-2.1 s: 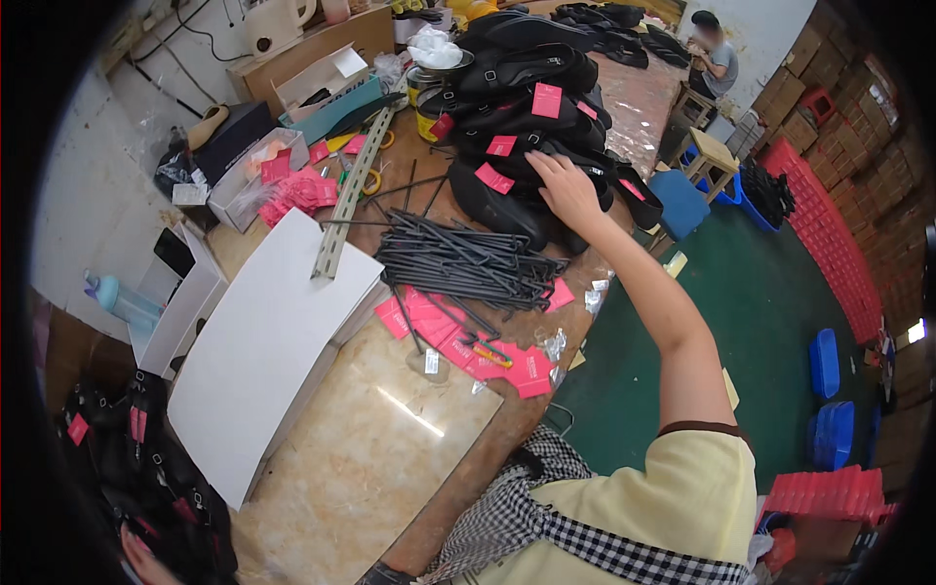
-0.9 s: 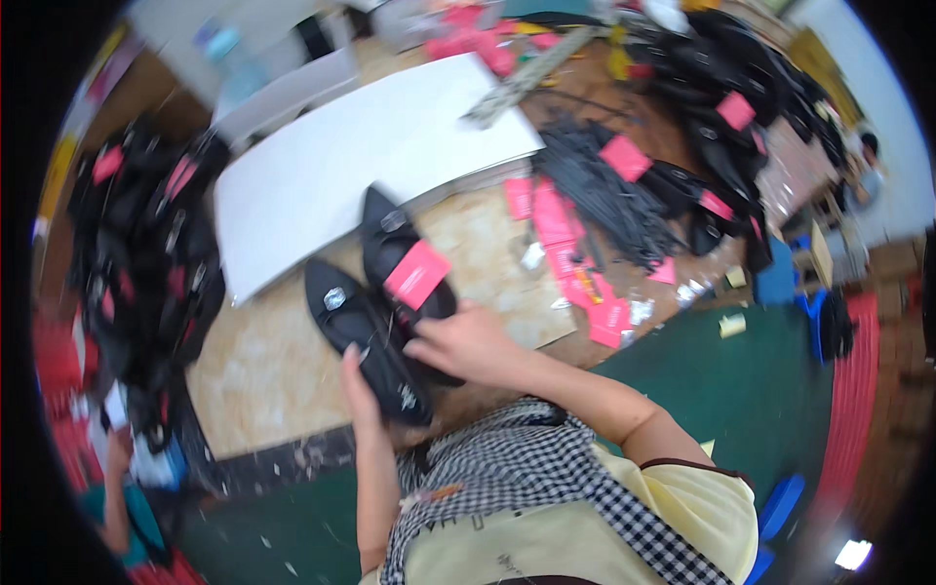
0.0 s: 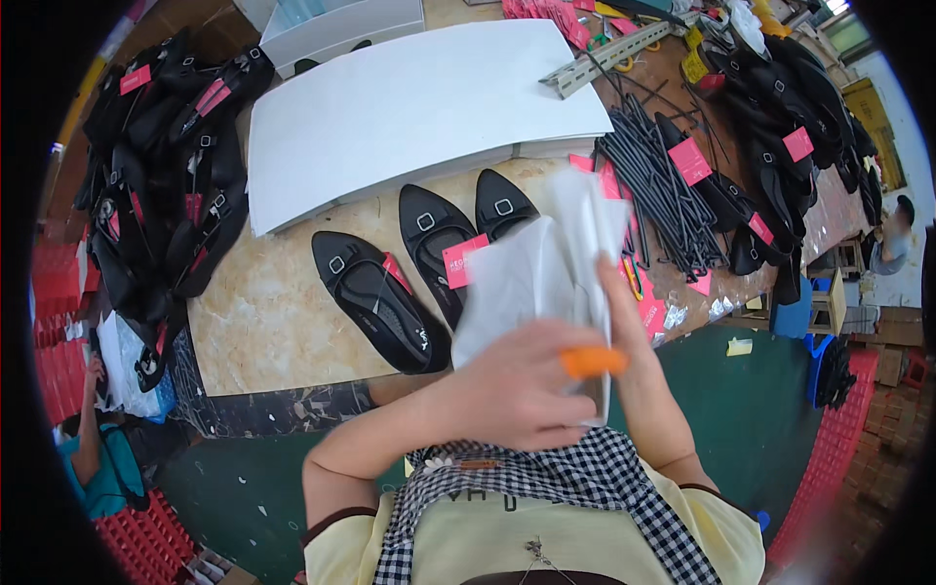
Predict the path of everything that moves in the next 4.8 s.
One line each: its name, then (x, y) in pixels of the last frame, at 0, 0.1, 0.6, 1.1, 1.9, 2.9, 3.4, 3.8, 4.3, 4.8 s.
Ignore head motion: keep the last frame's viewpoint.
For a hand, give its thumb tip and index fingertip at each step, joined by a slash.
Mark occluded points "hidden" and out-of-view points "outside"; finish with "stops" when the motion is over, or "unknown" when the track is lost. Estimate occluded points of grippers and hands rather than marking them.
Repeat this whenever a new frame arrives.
black buckled flat shoe: (380, 303) (380, 303) (380, 303) (380, 303) (380, 303) (380, 303) (380, 303) (380, 303) (380, 303) (402, 316)
black buckled flat shoe: (506, 212) (506, 212) (506, 212) (525, 260) hidden (522, 252) stops
white tissue paper: (541, 285) (531, 326) (580, 210) (513, 230) hidden hidden (510, 228) stops
white tissue paper: hidden hidden hidden hidden (547, 270) (443, 242) stops
white tissue paper: hidden hidden hidden hidden hidden hidden (390, 117) (550, 313) (420, 201) (477, 161)
left hand: (580, 427)/(584, 411) (528, 350)/(527, 325) (580, 307)/(552, 266) (588, 355)/(556, 309) (566, 333)/(564, 314) (537, 357)/(493, 311) (400, 106)/(380, 87) (527, 309)/(522, 293) (394, 299)/(369, 265) (359, 297)/(379, 308)
right hand: (603, 259)/(572, 241) (553, 285)/(521, 275) (566, 256)/(568, 212) (511, 227)/(523, 186) (571, 256)/(538, 247) (454, 239)/(438, 192) (517, 269)/(509, 229) (542, 261)/(517, 237) (400, 210)/(387, 175) (478, 152)/(455, 130)

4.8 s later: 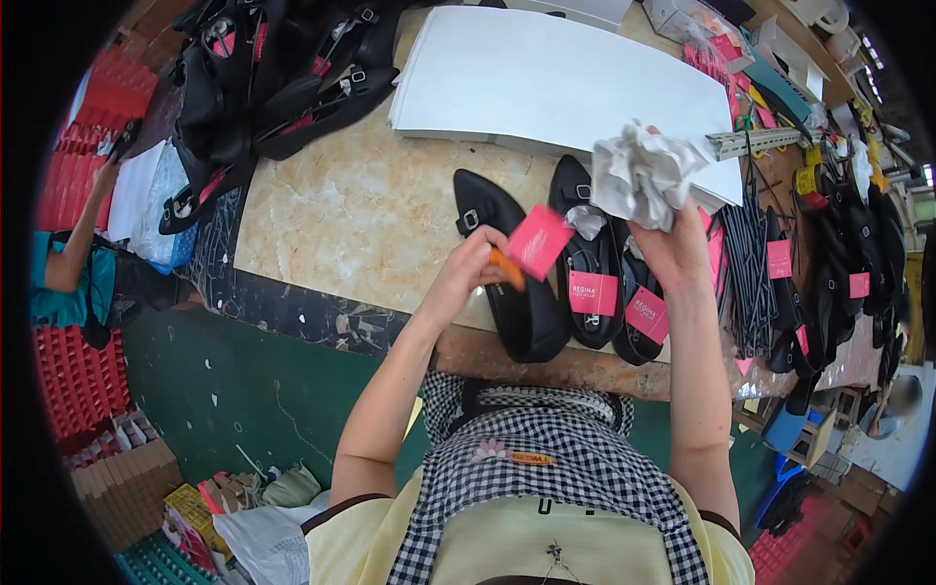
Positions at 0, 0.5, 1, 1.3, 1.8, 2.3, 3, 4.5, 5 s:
black buckled flat shoe: (515, 278) (518, 255) (509, 252) (485, 266) (480, 256) (526, 227) (433, 242) stops
black buckled flat shoe: (586, 256) (586, 256) (586, 256) (586, 256) (586, 256) (586, 256) (586, 256) (567, 238) (501, 251)
white tissue paper: (585, 221) (585, 221) (585, 221) (585, 221) (585, 221) (585, 221) (585, 221) (564, 199) hidden
white tissue paper: (646, 175) (517, 276) (501, 225) (478, 226) (478, 209) (532, 176) hidden hidden hidden
black plastic support stick: hidden hidden hidden hidden (725, 268) (601, 258) hidden (497, 252) (497, 252)
black plastic support stick: hidden hidden hidden hidden hidden hidden hidden (571, 248) (500, 262)
left hand: (489, 240)/(500, 260) (572, 360)/(545, 335) (567, 345)/(543, 323) (367, 266)/(362, 256) (453, 259)/(518, 268) (492, 232)/(544, 236) (385, 235)/(378, 215) (530, 263)/(562, 261) (578, 278)/(567, 223)
right hand: (670, 172)/(643, 141) (531, 272)/(519, 253) (511, 222)/(518, 184) (697, 260)/(699, 249) (712, 294)/(714, 282) (596, 303)/(587, 261) (738, 291)/(744, 282) (586, 288)/(596, 253) (726, 310)/(730, 314)

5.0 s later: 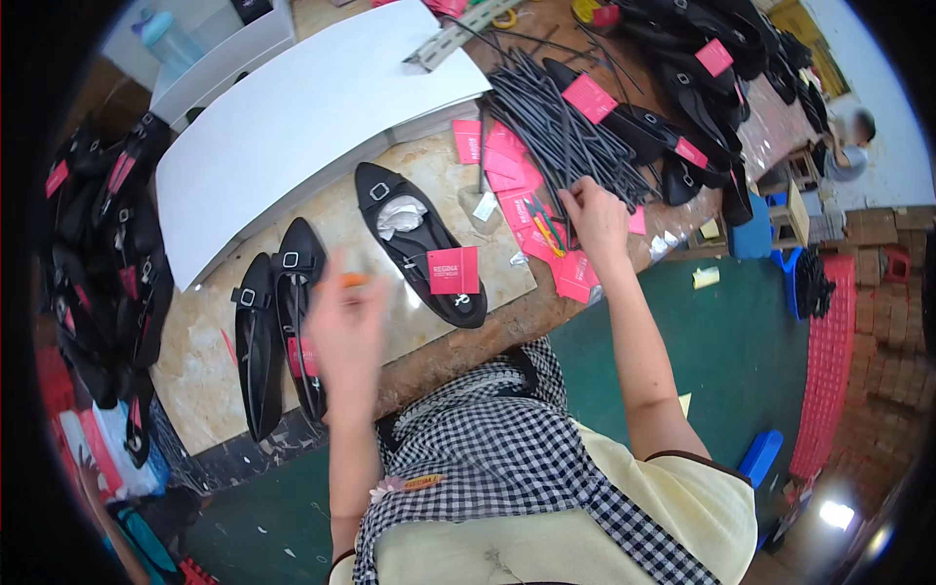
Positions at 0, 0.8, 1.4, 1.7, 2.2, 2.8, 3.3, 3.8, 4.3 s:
black buckled flat shoe: (259, 344) (259, 344) (259, 344) (266, 363) hidden hidden hidden hidden hidden
black buckled flat shoe: (421, 246) (346, 271) (365, 309) (342, 367) hidden hidden hidden hidden hidden
black buckled flat shoe: hidden hidden hidden hidden hidden (659, 142) (680, 141) (607, 106) (302, 276)
black buckled flat shoe: (607, 117) (607, 117) (607, 117) (607, 117) (607, 117) (607, 117) (607, 117) (607, 117) (574, 137)
white tissue paper: (401, 216) (327, 235) hidden hidden hidden hidden hidden hidden hidden
black plastic support stick: (247, 355) (247, 355) (240, 397) (238, 412) hidden hidden hidden hidden hidden
black plastic support stick: hidden (375, 265) (356, 338) (351, 364) hidden hidden hidden hidden hidden
left hand: (373, 292)/(330, 256) (350, 300)/(347, 262) (373, 334)/(352, 309) (333, 360)/(311, 339) unknown
right hand: (570, 190)/(580, 189) (415, 308)/(403, 282) (467, 258)/(451, 223) (468, 248)/(456, 234) (526, 248)/(522, 235) (700, 148)/(706, 132) (701, 157)/(702, 135) (626, 180)/(625, 163) (588, 188)/(582, 173)

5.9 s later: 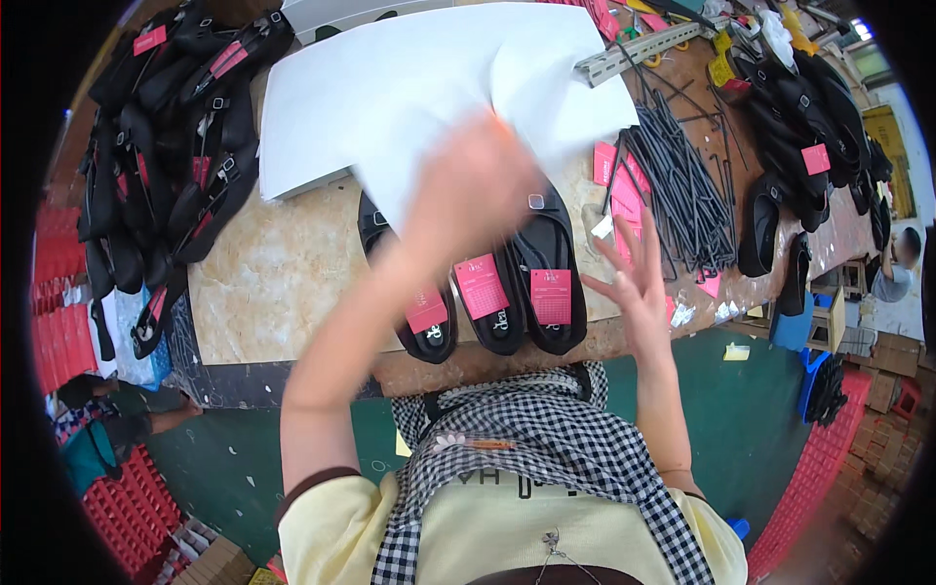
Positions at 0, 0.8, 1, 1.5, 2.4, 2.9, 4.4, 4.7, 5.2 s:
black buckled flat shoe: (411, 290) (411, 290) (411, 290) (411, 290) (411, 290) (411, 290) (411, 290) (394, 270) (395, 276)
black buckled flat shoe: (484, 285) (484, 285) (484, 285) (484, 285) (484, 285) (444, 249) (460, 245) stops
black buckled flat shoe: (548, 266) (535, 253) (524, 246) (539, 232) stops
white tissue paper: (468, 132) (534, 262) (534, 250) (533, 205) stops
white tissue paper: hidden hidden hidden hidden (439, 312) (438, 243) (450, 218) stops
white tissue paper: hidden hidden hidden hidden hidden hidden (387, 327) (402, 299) (372, 250)
left hand: (497, 167)/(493, 155) (586, 350)/(564, 317) (588, 356)/(569, 323) (530, 164)/(514, 121) (452, 238)/(443, 195) (538, 354)/(510, 311) (362, 256)/(351, 210) (473, 346)/(447, 314) (462, 347)/(435, 311)
right hand: (609, 263)/(627, 213) (551, 259)/(539, 233) (529, 231)/(515, 210) (560, 225)/(571, 187) (466, 334)/(428, 249) (447, 235)/(445, 223) (416, 344)/(354, 266) (423, 289)/(393, 270) (376, 245)/(375, 203)

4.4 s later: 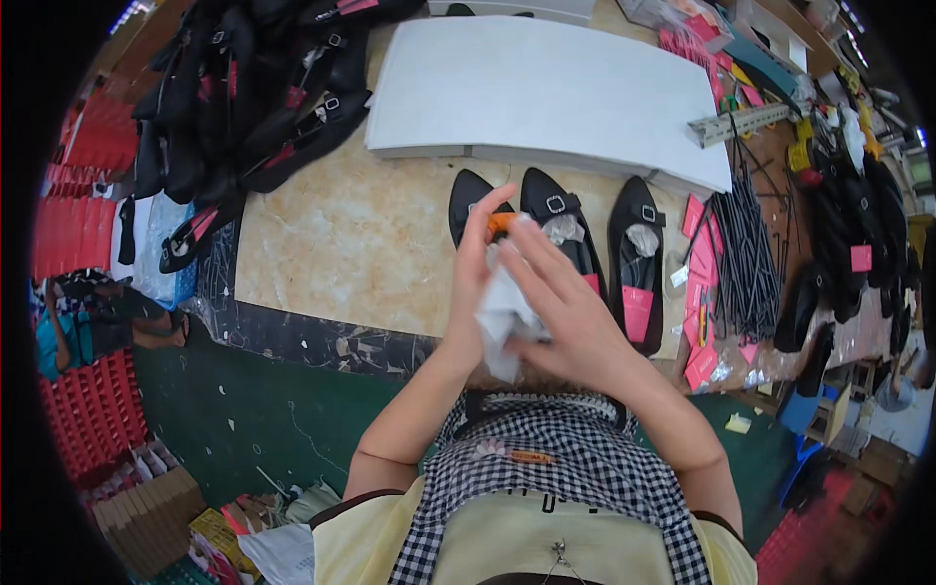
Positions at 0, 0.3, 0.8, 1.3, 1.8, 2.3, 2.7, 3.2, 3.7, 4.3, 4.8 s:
black buckled flat shoe: (472, 222) (497, 260) (500, 265) (480, 256) (536, 225) (469, 249) (406, 253) stops
black buckled flat shoe: (566, 246) (566, 246) (566, 246) (566, 246) (566, 246) (566, 246) (566, 246) (546, 246) (531, 240) (480, 255) (480, 255)
black buckled flat shoe: (639, 266) (639, 266) (639, 266) (639, 266) (639, 266) (639, 266) (639, 266) (639, 266) (639, 266) (639, 266) (583, 254)
white tissue paper: (642, 240) (642, 240) (642, 240) (642, 240) (642, 240) (642, 240) (642, 240) (642, 240) (642, 240) (642, 240) (603, 218)
white tissue paper: (563, 230) (563, 230) (563, 230) (563, 230) (563, 230) (563, 230) (563, 230) (550, 207) (524, 202) (476, 219) (476, 219)
white tissue paper: (506, 310) (500, 289) (481, 233) (476, 208) (530, 179) (453, 193) hidden hidden hidden hidden hidden
black plastic support stick: hidden hidden hidden hidden (588, 239) (464, 251) (395, 256) stops
black plastic support stick: hidden hidden hidden hidden hidden hidden hidden (580, 270) (534, 258) (459, 263) (459, 263)
black plastic support stick: hidden hidden hidden hidden hidden hidden hidden hidden hidden (718, 264) (654, 264)
left hand: (510, 236)/(505, 190) (554, 353)/(536, 317) (539, 350)/(524, 310) (431, 274)/(496, 262) (525, 261)/(530, 232) (442, 270)/(484, 272) (535, 274)/(525, 244) (535, 268)/(555, 274) (502, 286)/(537, 267) (559, 277)/(551, 225) (566, 277)/(582, 282)
right hand: (516, 334)/(502, 242) (523, 286)/(501, 260) (486, 231)/(499, 192) (719, 277)/(727, 279) (599, 283)/(590, 260) (610, 288)/(608, 254) (738, 284)/(743, 288) (609, 339)/(609, 304) (566, 297)/(576, 270) (715, 288)/(721, 293) (663, 325)/(662, 289)

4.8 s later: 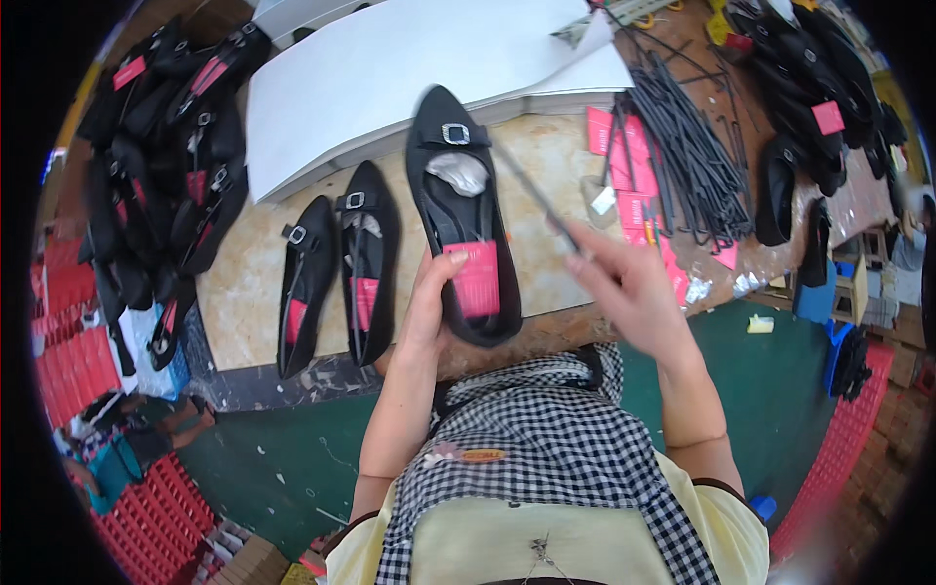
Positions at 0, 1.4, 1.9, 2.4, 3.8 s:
left hand: (450, 248)/(487, 243) (122, 225)/(114, 202) unknown
right hand: (574, 262)/(560, 222) (616, 235)/(609, 210) (699, 235)/(694, 222) (798, 143)/(819, 119) (815, 121)/(827, 78)

